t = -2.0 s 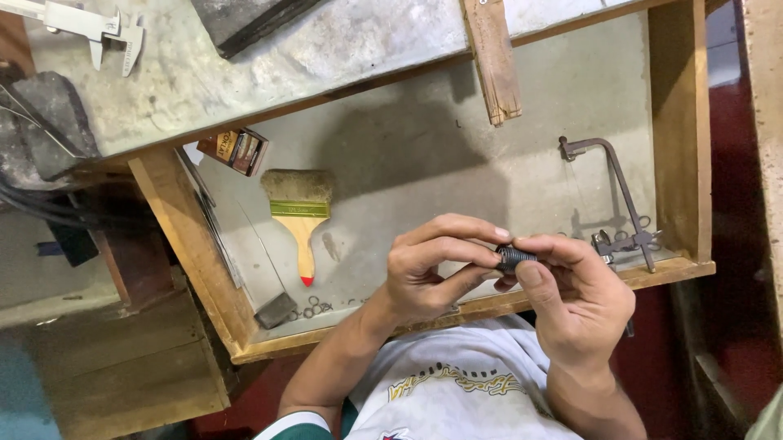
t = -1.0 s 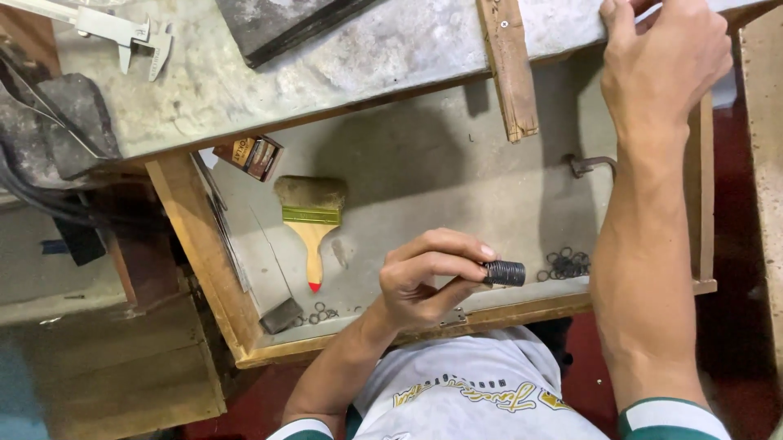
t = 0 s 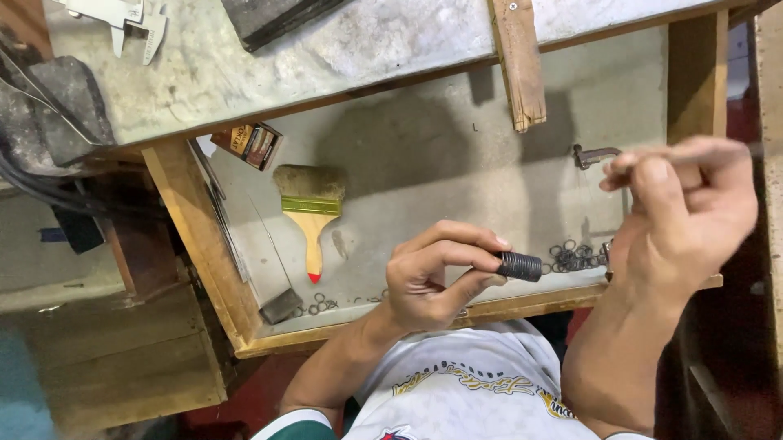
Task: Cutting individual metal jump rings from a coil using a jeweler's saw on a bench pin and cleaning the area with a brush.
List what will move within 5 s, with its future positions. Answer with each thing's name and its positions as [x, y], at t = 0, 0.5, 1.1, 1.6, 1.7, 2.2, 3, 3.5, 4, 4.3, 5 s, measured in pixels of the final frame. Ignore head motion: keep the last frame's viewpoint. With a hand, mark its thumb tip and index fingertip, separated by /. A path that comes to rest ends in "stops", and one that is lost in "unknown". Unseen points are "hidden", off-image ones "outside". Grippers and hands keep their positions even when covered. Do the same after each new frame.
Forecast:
dark wire coil: [520, 265] [534, 261] [536, 260] [535, 259] [534, 260] [533, 257] [525, 251] [527, 261] [519, 278] [516, 298] [515, 306]
thin metal rod: [679, 156] [636, 376] [623, 370] [628, 370] [629, 370] [634, 368] [660, 362] [653, 35] hidden hidden hidden
left hand: [501, 276]/[496, 265] [510, 271]/[510, 261] [515, 274]/[513, 261] [513, 274]/[511, 261] [514, 274]/[511, 261] [513, 272]/[511, 260] [507, 260]/[506, 252] [506, 266]/[506, 257] [495, 269]/[500, 264] [496, 287]/[504, 283] [498, 293]/[508, 290]
right hand: [646, 152]/[672, 153] [553, 296]/[583, 310] [545, 291]/[568, 303] [542, 289]/[566, 300] [542, 288]/[564, 299] [541, 284]/[562, 297] [550, 280]/[566, 287] [630, 39]/[643, 46] [555, 300]/[591, 235] [496, 312]/[538, 298] [495, 317]/[541, 305]

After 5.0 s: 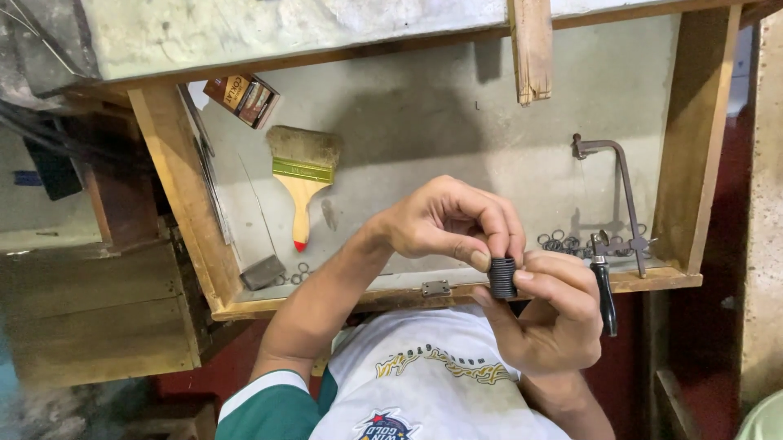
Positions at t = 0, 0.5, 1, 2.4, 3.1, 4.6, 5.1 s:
dark wire coil: [502, 277] [516, 253] [521, 269] [527, 199] [521, 161] [512, 127] [513, 126]
jeweler's saw: [630, 204] [630, 204] [630, 204] [630, 204] [626, 204] [656, 70] [657, 64]
left hand: [487, 261]/[496, 259] [507, 241]/[517, 237] [516, 261]/[519, 256] [514, 123]/[506, 124] [513, 159]/[520, 150] [501, 127]/[505, 118] [497, 129]/[502, 124]
right hand: [480, 290]/[527, 279] [492, 266]/[541, 253] [493, 281]/[541, 268] [539, 207]/[540, 184] [580, 269]/[606, 270] [513, 129]/[532, 128] [512, 123]/[531, 126]

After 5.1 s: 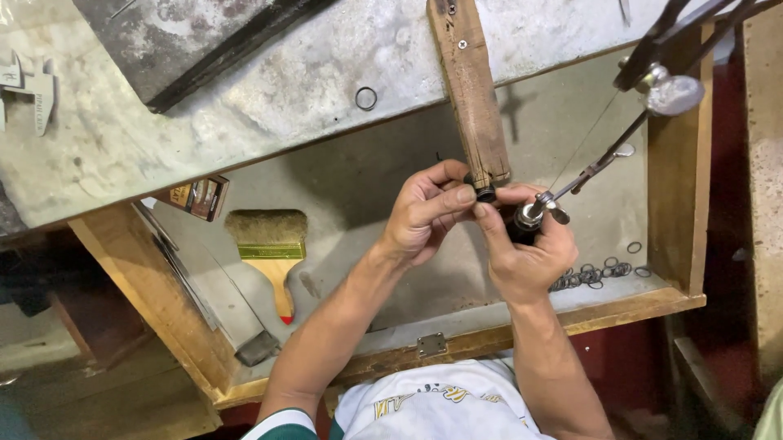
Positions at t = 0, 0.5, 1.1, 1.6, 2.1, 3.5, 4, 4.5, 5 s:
jeweler's saw: [630, 131] [628, 132] [627, 129] [631, 129] [546, 186] [526, 183] [486, 207] [521, 165] [524, 159]
left hand: [468, 192]/[472, 181] [472, 185]/[476, 177] [469, 182]/[471, 171] [474, 185]/[471, 169] [475, 192]/[483, 163] [477, 194]/[484, 169] [475, 192]/[476, 171] [478, 194]/[473, 177] [473, 199]/[482, 168]
right hand: [481, 197]/[501, 197] [486, 193]/[503, 194] [481, 188]/[503, 189] [483, 206]/[513, 187] [515, 248]/[514, 213] [512, 232]/[510, 207] [537, 225]/[532, 206] [545, 224]/[534, 209] [544, 225]/[530, 209]

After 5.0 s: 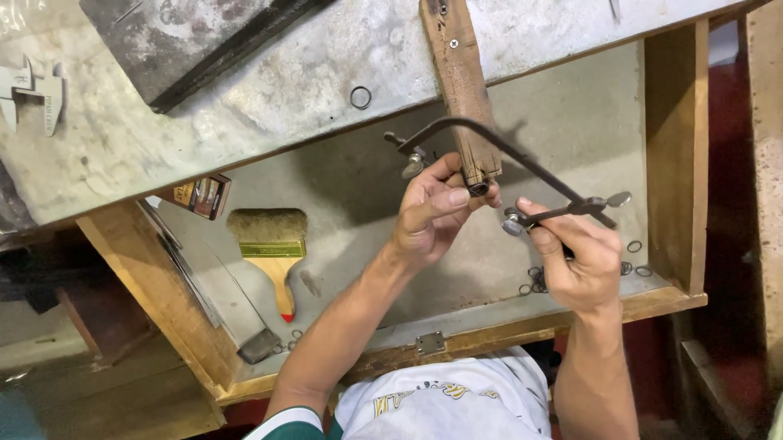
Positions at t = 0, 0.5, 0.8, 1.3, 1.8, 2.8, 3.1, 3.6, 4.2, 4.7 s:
jeweler's saw: [516, 156] [516, 154] [492, 197] [523, 165] [520, 164] [499, 203] [502, 199] [493, 205] [484, 202] [487, 198]
right hand: [537, 221]/[523, 205] [537, 221]/[528, 203] [532, 227]/[527, 210] [533, 229]/[526, 210] [534, 225]/[531, 207] [485, 261]/[493, 232] [485, 267]/[492, 238] [487, 263]/[496, 242] [490, 270]/[504, 246] [490, 258]/[496, 237]

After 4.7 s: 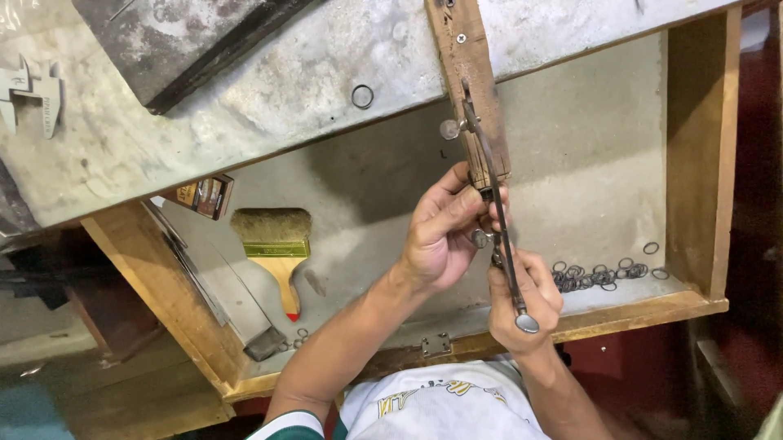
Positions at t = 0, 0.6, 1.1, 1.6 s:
right hand: [500, 264]/[506, 243] [499, 269]/[506, 245] [497, 284]/[512, 248] [497, 285]/[510, 249]

